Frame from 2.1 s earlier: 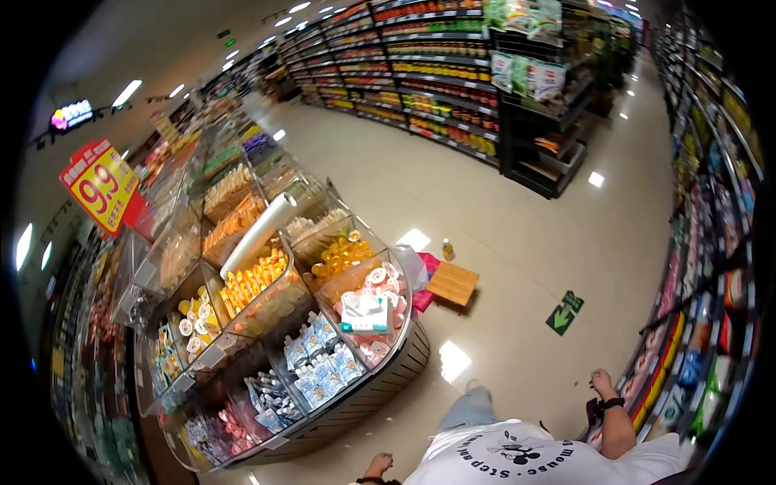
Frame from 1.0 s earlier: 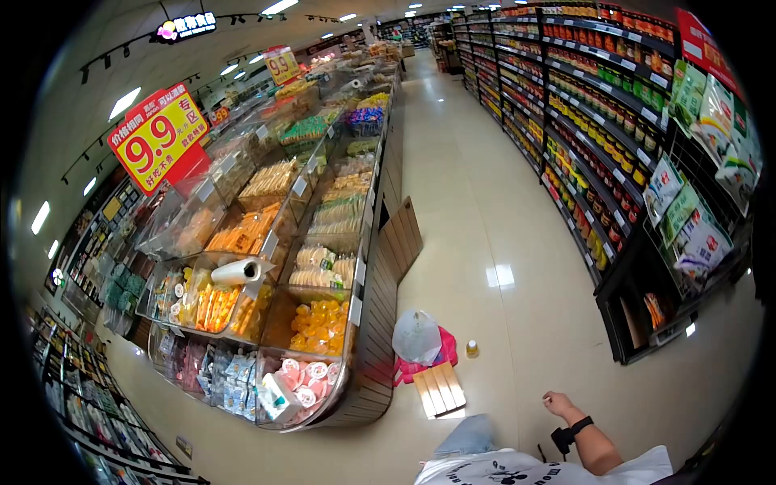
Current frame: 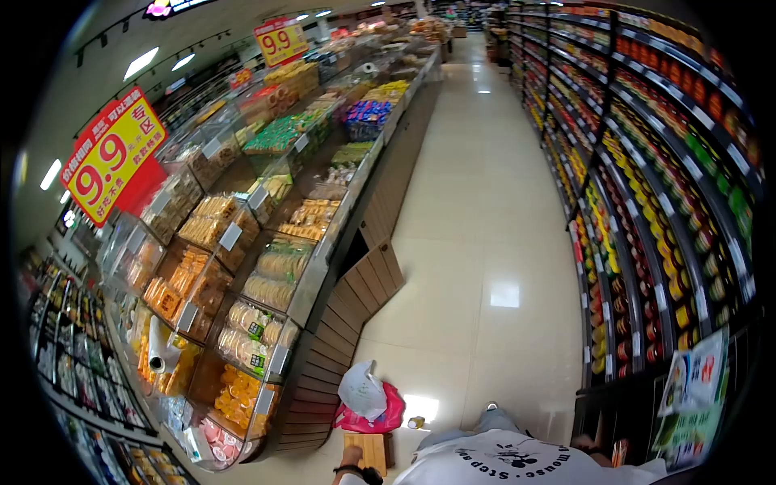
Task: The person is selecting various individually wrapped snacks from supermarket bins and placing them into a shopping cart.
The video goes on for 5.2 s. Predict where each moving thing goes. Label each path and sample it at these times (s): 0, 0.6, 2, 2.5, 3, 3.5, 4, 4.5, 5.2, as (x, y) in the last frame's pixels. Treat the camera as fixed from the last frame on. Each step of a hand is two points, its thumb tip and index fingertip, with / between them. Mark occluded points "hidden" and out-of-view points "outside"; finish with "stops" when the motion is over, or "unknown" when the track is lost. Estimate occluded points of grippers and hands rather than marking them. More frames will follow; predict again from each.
left hand: (366, 445)/(364, 447) (384, 425)/(387, 429) (291, 209)/(285, 208) (293, 215)/(289, 212) (292, 213)/(285, 212) (292, 213)/(286, 215) (287, 206)/(281, 206) (276, 213)/(271, 215) (270, 223)/(265, 226)
right hand: (579, 430)/(581, 432) (456, 279)/(455, 280) (292, 213)/(291, 216) (301, 214)/(294, 211) (255, 155)/(254, 157) (275, 187)/(270, 190) (278, 189)/(275, 193) (268, 189)/(268, 187) (284, 190)/(279, 192)

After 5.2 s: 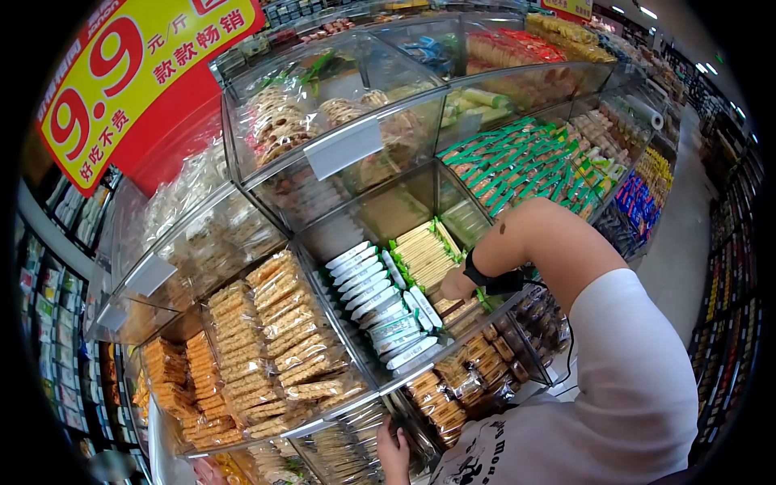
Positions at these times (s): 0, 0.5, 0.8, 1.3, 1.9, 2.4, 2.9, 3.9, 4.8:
yellow wafer packet with green ends: (446, 303) (449, 302) (448, 294) (442, 292) (439, 290) (439, 286) hidden hidden hidden
yellow wafer packet with green ends: hidden hidden hidden hidden hidden hidden (481, 284) (450, 293) hidden
left hand: (400, 430)/(389, 419) (393, 432)/(382, 423) (394, 431)/(384, 421) (390, 436)/(379, 427) (393, 435)/(383, 427) (393, 434)/(383, 427) (388, 437)/(378, 429) (381, 440)/(375, 432) (365, 449)/(357, 440)
right hand: (468, 307)/(456, 293) (466, 298)/(455, 292) (468, 293)/(446, 286) (464, 303)/(422, 285) (448, 285)/(446, 281) (457, 279)/(454, 272) (477, 279)/(475, 270) (477, 283)/(485, 271) (409, 341)/(389, 331)

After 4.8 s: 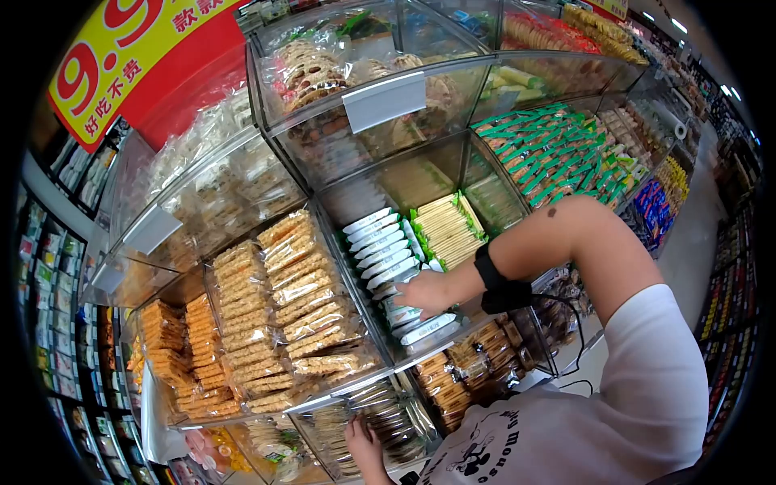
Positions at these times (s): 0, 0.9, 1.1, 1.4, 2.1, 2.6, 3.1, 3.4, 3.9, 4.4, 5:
white and green snack packets: (448, 293) (448, 293) (448, 293) (448, 293) (448, 293) (448, 293) (448, 304) (453, 305) (442, 288) (457, 316) (425, 304)
left hand: (368, 428)/(360, 418) (371, 429)/(364, 421) (373, 428)/(366, 420) (374, 428)/(367, 419) (396, 366)/(391, 349) (409, 332)/(411, 302) (407, 327)/(401, 316) (410, 327)/(403, 304) (404, 329)/(402, 308) (412, 328)/(402, 282) (404, 304)/(398, 293)
right hand: (426, 316)/(406, 304) (413, 290)/(402, 281) (417, 306)/(404, 295) (433, 320)/(411, 312) (427, 301)/(413, 288) (418, 293)/(412, 286) (450, 303)/(443, 305) (461, 292)/(445, 290) (448, 272)/(431, 260) (487, 284)/(475, 300) (442, 299)/(443, 304)

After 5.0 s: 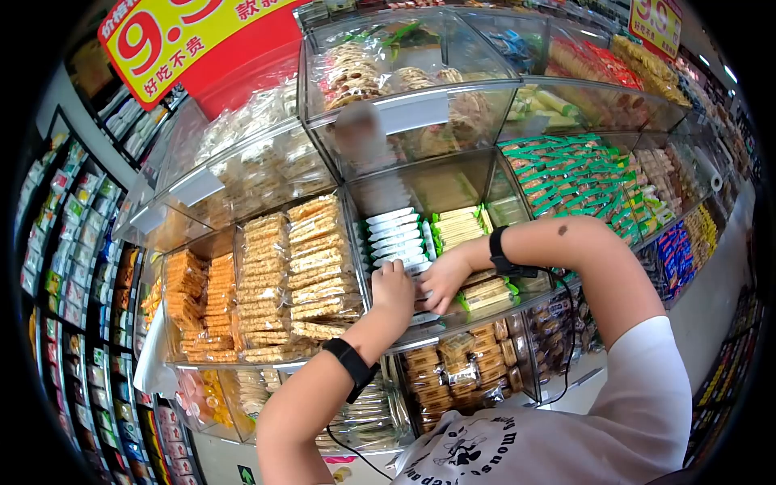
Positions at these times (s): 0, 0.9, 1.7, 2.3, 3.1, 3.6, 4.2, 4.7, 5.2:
white and green snack packet: (429, 241) (431, 246) (453, 248) (440, 290) (425, 295) (421, 311) hidden hidden hidden
left hand: (404, 296)/(401, 285) (407, 325)/(406, 322) (416, 328)/(416, 322) (410, 330)/(407, 320) (410, 316)/(402, 302) (407, 316)/(404, 307) (424, 322)/(421, 319) (372, 395)/(375, 378) (351, 412)/(353, 400)
right hand: (440, 298)/(439, 303) (432, 236)/(429, 232) (470, 242)/(464, 228) (472, 293)/(475, 290) (456, 295)/(451, 292) (437, 321)/(435, 304) (497, 310)/(496, 311) (484, 283)/(466, 265) (480, 232)/(480, 231)

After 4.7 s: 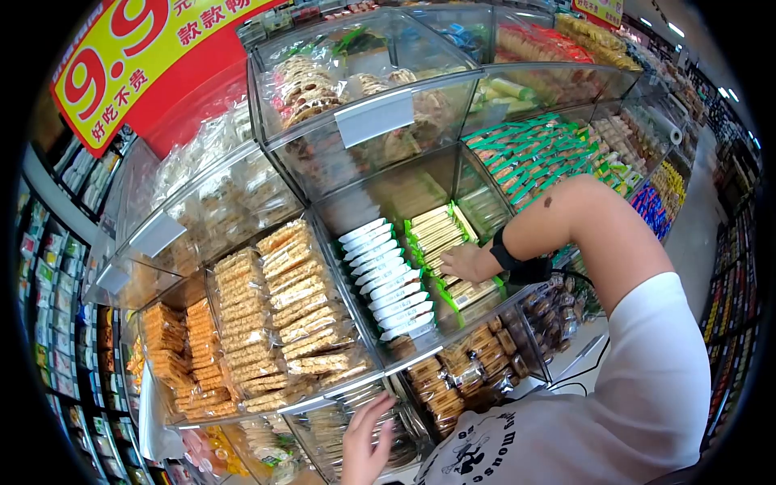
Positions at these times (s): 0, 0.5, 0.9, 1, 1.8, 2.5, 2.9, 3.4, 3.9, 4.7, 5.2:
stack of yellow wafer packets with green ends: hidden hidden hidden hidden (528, 263) (574, 247) (572, 254) (576, 258) (563, 229) (494, 230) (473, 285)
left hand: (392, 421)/(391, 403) (374, 442)/(371, 429) (420, 406)/(422, 386) (433, 390)/(435, 371) (459, 301)/(460, 304) (446, 302)/(453, 291) (355, 351)/(363, 333) (421, 268)/(437, 257) (459, 302)/(463, 304) (443, 280)/(455, 282) (437, 286)/(450, 286)
right hand: (472, 280)/(449, 265) (453, 229)/(453, 228) (458, 221)/(457, 217) (459, 217)/(456, 213) (553, 262)/(552, 251) (586, 267)/(583, 251) (581, 274)/(580, 252) (587, 275)/(586, 238) (578, 243)/(568, 211) (516, 266)/(508, 265) (490, 280)/(485, 286)

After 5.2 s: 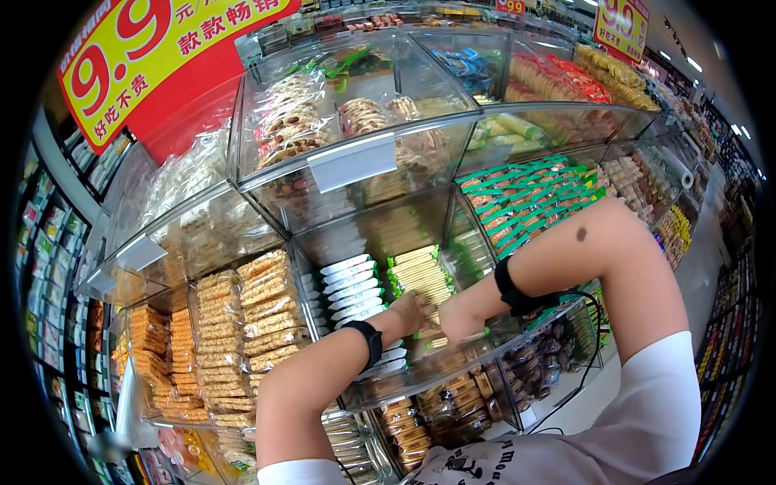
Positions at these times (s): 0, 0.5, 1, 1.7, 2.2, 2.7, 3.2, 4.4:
stack of yellow wafer packets with green ends: (449, 336) (432, 334) (463, 386) hidden hidden hidden hidden hidden
small green and orange snack packet: hidden hidden hidden hidden (614, 330) (598, 314) (597, 312) (593, 286)
left hand: (413, 330)/(427, 330) (404, 349)/(415, 343) (410, 386)/(431, 364) (407, 483)/(418, 464) (503, 482)/(500, 467) (586, 394)/(588, 380) (606, 304)/(604, 304) (592, 288)/(588, 287)
right hand: (467, 332)/(461, 337) (466, 317)/(459, 321) (488, 338)/(482, 328) (693, 374)/(694, 359) (623, 335)/(622, 333) (606, 331)/(600, 317) (598, 328)/(593, 323) (601, 292)/(592, 284)

